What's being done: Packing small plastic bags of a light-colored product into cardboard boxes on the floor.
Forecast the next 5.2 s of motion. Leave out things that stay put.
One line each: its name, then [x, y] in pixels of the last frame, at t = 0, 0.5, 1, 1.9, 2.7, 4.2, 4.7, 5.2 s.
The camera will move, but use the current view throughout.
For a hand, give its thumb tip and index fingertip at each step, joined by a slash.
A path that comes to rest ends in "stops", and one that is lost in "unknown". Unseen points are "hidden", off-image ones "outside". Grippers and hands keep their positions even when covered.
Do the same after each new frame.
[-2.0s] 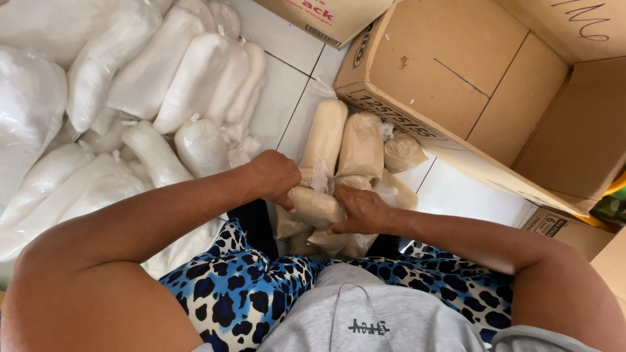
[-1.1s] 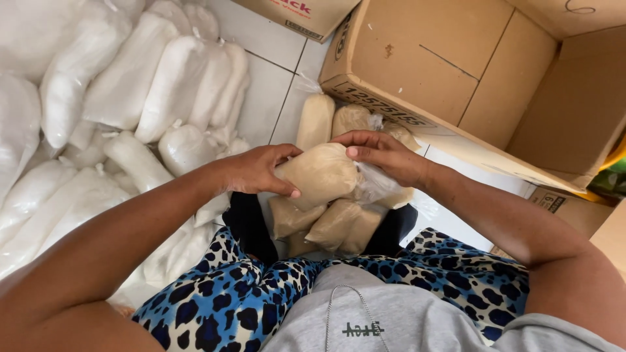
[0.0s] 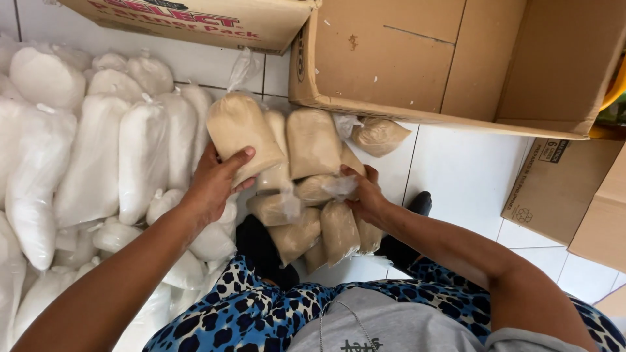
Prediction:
plastic bag of brown sugar: [243, 135] [229, 114] [218, 111] [135, 132] [116, 139] outside outside outside
plastic bag of brown sugar: [368, 233] [368, 233] [366, 228] [262, 160] stops
plastic bag of brown sugar: [338, 231] [338, 231] [338, 231] [328, 205] [310, 170] [324, 173] stops
plastic bag of brown sugar: [352, 164] [335, 176] stops
left hand: [250, 150]/[237, 138] [237, 127]/[228, 123] [229, 122]/[219, 120] [177, 137]/[165, 121] [171, 144]/[154, 121] outside outside [144, 9]/outside
right hand: [345, 170]/[363, 165] [355, 199]/[370, 169] [362, 227]/[372, 200] [352, 261]/[310, 249] [309, 186]/[303, 172] outside outside outside

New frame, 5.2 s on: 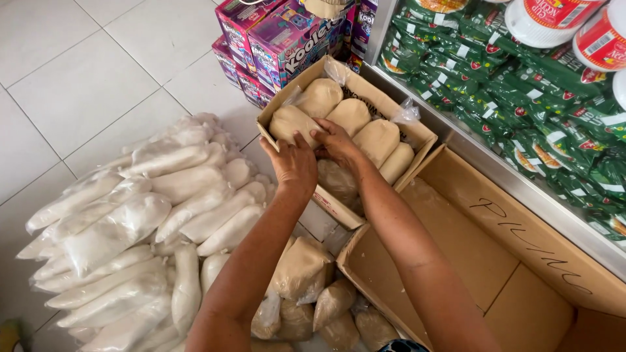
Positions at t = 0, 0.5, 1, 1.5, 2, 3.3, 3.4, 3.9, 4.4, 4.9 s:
plastic bag of brown sugar: [272, 347] [272, 347] [272, 347] [272, 347] [272, 347] [273, 338] [273, 338] outside [311, 224] [337, 156]
left hand: [303, 162]/[292, 131] [315, 164]/[307, 145] [317, 165]/[309, 152] [322, 177]/[314, 159] [291, 251]/[296, 234] outside/[297, 351] outside outside/[306, 346] [307, 234]/[304, 187] [324, 160]/[313, 127]
right hand: [311, 130]/[307, 119] [307, 134]/[311, 119] [315, 145]/[314, 124] [319, 152]/[314, 137] [305, 203]/[301, 190] [288, 329]/[283, 316] [287, 327]/[283, 313] [296, 304]/[285, 290] [365, 162]/[352, 152] [355, 170]/[360, 160]

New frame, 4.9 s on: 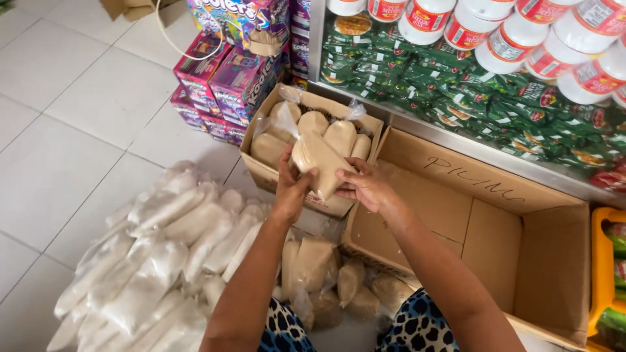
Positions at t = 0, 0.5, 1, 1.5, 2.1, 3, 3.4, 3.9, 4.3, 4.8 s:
plastic bag of brown sugar: [321, 163] [314, 155] [317, 146] [313, 162] stops
plastic bag of brown sugar: [315, 264] [315, 264] [315, 264] [315, 264] [315, 264] [315, 264] [315, 264] [304, 245] [313, 247] [294, 252]
left hand: [313, 170]/[294, 145] [302, 153]/[296, 149] [302, 139]/[292, 136] [299, 158]/[292, 147] [297, 162]/[295, 143] [304, 168]/[297, 159] [298, 176]/[293, 169] [280, 229]/[281, 228] [279, 229]/[291, 224] [293, 211]/[296, 209]
right hand: [340, 171]/[338, 162] [329, 158]/[335, 151] [325, 156]/[338, 146] [321, 182]/[333, 152] [325, 182]/[329, 164] [333, 180]/[326, 164] [324, 184]/[321, 174] [318, 267]/[285, 255] [313, 272]/[288, 264] [300, 263]/[288, 240]

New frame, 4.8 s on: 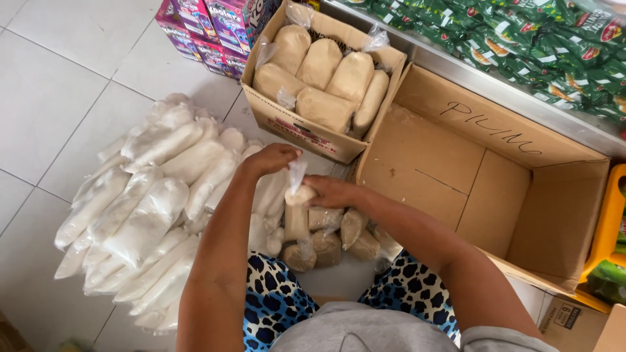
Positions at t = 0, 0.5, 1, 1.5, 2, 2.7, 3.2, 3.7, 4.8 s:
plastic bag of brown sugar: [299, 198] [314, 156] [321, 152] [320, 116] [328, 74] [284, 22] [270, 13] [267, 9] hidden
left hand: [297, 157]/[300, 154] [298, 124]/[314, 138] [324, 138]/[317, 140] [315, 101]/[310, 113] [316, 93]/[297, 75] [280, 53]/[270, 27] [272, 52]/[272, 33] [269, 46]/[267, 30] [300, 263]/[304, 241]
right hand: [307, 209]/[293, 187] [329, 136]/[315, 127] [325, 125]/[327, 121] [327, 115]/[326, 109] [336, 78]/[330, 86] [291, 42]/[303, 37] [279, 46]/[298, 13] [291, 59]/[306, 26] [357, 224]/[344, 209]

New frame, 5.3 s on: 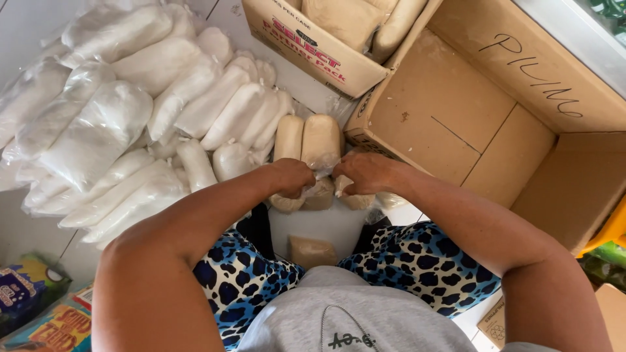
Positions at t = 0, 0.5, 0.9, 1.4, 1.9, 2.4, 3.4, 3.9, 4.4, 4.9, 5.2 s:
plastic bag of brown sugar: [288, 198] [327, 158] [335, 126] [341, 112] [343, 107] [345, 115] [351, 103] [372, 82] [378, 81] [387, 77] [380, 74]
left hand: [295, 191]/[303, 189] [337, 153]/[338, 144] [340, 106]/[338, 98] [347, 83]/[344, 78] [349, 106]/[331, 65] [358, 120]/[353, 93] [362, 88]/[358, 81] [373, 111]/[353, 76] [374, 126]/[353, 83] [376, 100]/[364, 87] [373, 96]/[356, 85]
right hand: [346, 194]/[337, 175] [336, 188]/[325, 151] [330, 165]/[337, 102] [335, 148]/[343, 99] [359, 118]/[361, 83] [366, 124]/[361, 84] [360, 126]/[358, 93] [379, 101]/[382, 72] [391, 94]/[382, 71] [409, 72]/[397, 55] [386, 95]/[377, 76]

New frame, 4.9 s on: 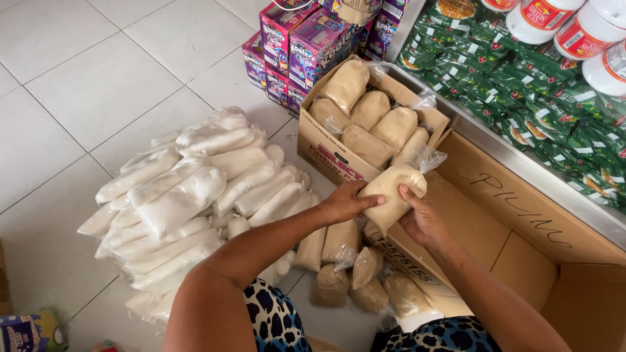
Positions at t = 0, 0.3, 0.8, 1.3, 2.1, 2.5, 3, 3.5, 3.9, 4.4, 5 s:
plastic bag of brown sugar: [392, 197] [388, 194] [392, 188] [392, 180] [387, 103] [382, 98] [385, 97] [383, 96] [384, 99] [379, 87] [379, 87]
left hand: [383, 199]/[375, 194] [381, 196]/[370, 192] [380, 206]/[371, 189] [381, 188]/[368, 176] [378, 129]/[378, 95] [376, 123]/[375, 101] [369, 119]/[374, 107] [372, 119]/[372, 116] [371, 121]/[372, 118] [368, 119]/[371, 113] [367, 183]/[368, 180]
right hand: [406, 186]/[399, 178] [390, 199]/[385, 190] [398, 191]/[398, 182] [393, 192]/[405, 177] [383, 113]/[396, 107] [384, 105]/[392, 103] [382, 125]/[393, 104] [385, 131]/[382, 106] [386, 142]/[386, 114] [384, 176]/[375, 162] [379, 213]/[373, 201]

